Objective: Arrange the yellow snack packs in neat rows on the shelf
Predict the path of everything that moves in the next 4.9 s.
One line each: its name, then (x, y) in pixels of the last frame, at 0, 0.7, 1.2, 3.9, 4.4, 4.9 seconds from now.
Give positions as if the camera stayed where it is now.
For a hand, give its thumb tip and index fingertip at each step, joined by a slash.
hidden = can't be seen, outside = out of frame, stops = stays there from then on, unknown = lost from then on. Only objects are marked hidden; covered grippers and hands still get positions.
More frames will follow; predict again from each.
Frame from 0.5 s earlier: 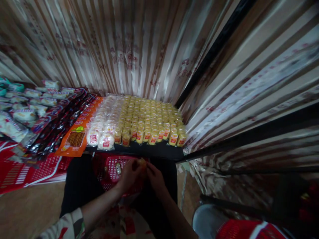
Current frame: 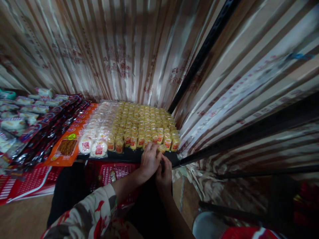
yellow snack pack: (160, 149) (160, 141) stops
left hand: (158, 152)/(160, 147) (159, 147)/(161, 138) (160, 154)/(162, 146) unknown
right hand: (161, 165)/(161, 156) (160, 156)/(161, 147) (160, 153)/(159, 146) unknown

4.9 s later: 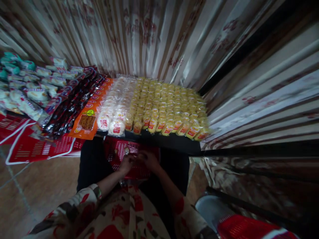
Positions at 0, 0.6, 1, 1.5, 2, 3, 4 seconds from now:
yellow snack pack: (136, 157) (164, 148) (184, 141) (184, 134) stops
right hand: (142, 158)/(138, 153) (167, 154)/(168, 143) (186, 145)/(187, 139) (188, 139)/(188, 134) (187, 139)/(189, 138) (191, 140)/(194, 131) (198, 143)/(206, 135)

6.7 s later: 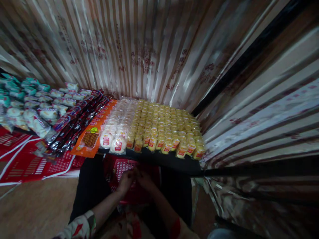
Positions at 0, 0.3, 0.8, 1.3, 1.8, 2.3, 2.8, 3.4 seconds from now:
yellow snack pack: hidden (139, 173) (149, 170) (168, 165) (195, 160) (193, 155) (193, 153) (192, 152)

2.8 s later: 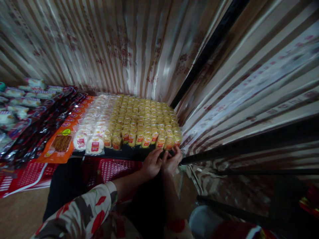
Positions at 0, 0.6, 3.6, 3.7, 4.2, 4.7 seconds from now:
yellow snack pack: hidden hidden (117, 171) (117, 171) (122, 166) (129, 160)
left hand: (159, 160)/(163, 151) (158, 158)/(163, 151) (117, 175)/(116, 169) (117, 173)/(116, 169) (123, 168)/(120, 162) (127, 165)/(124, 157)
right hand: (168, 151)/(175, 145) (169, 153)/(170, 146) (115, 171)/(117, 168) (116, 171)/(118, 168) (124, 172)/(125, 164) (138, 164)/(135, 160)

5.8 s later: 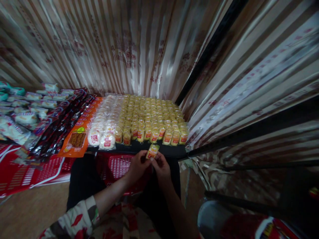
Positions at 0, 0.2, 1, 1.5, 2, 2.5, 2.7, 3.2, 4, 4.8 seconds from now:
yellow snack pack: (153, 152) (158, 149) (161, 140) (161, 139) stops
left hand: (151, 159)/(151, 154) (155, 156)/(157, 149) (156, 152)/(158, 142) (159, 152)/(159, 141) (159, 152)/(160, 141) (161, 151)/(163, 140) (163, 151)/(164, 140) (162, 151)/(163, 141) (164, 149)/(164, 138) (128, 203)/(138, 192)
right hand: (152, 157)/(153, 152) (157, 154)/(159, 149) (162, 145)/(164, 143) (163, 144)/(165, 142) (164, 146)/(164, 141) (169, 145)/(168, 138) (169, 145)/(169, 138) (171, 149)/(172, 141) (169, 147)/(171, 138) (129, 192)/(123, 186)

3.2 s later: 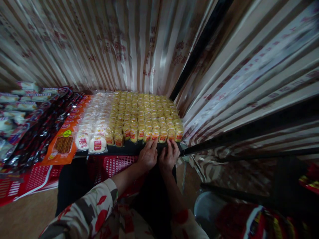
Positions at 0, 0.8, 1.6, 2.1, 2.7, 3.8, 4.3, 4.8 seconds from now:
left hand: (156, 151)/(158, 140) (158, 149)/(158, 137) (124, 207)/(133, 195) (118, 202)/(125, 198) (116, 145)/(111, 133) (120, 141)/(113, 130) (120, 151)/(116, 142) (118, 152)/(115, 143)
right hand: (166, 148)/(167, 140) (164, 146)/(166, 136) (124, 195)/(117, 189) (119, 199)/(116, 189) (151, 147)/(164, 138) (129, 152)/(127, 142) (122, 145)/(125, 137) (119, 144)/(122, 141)

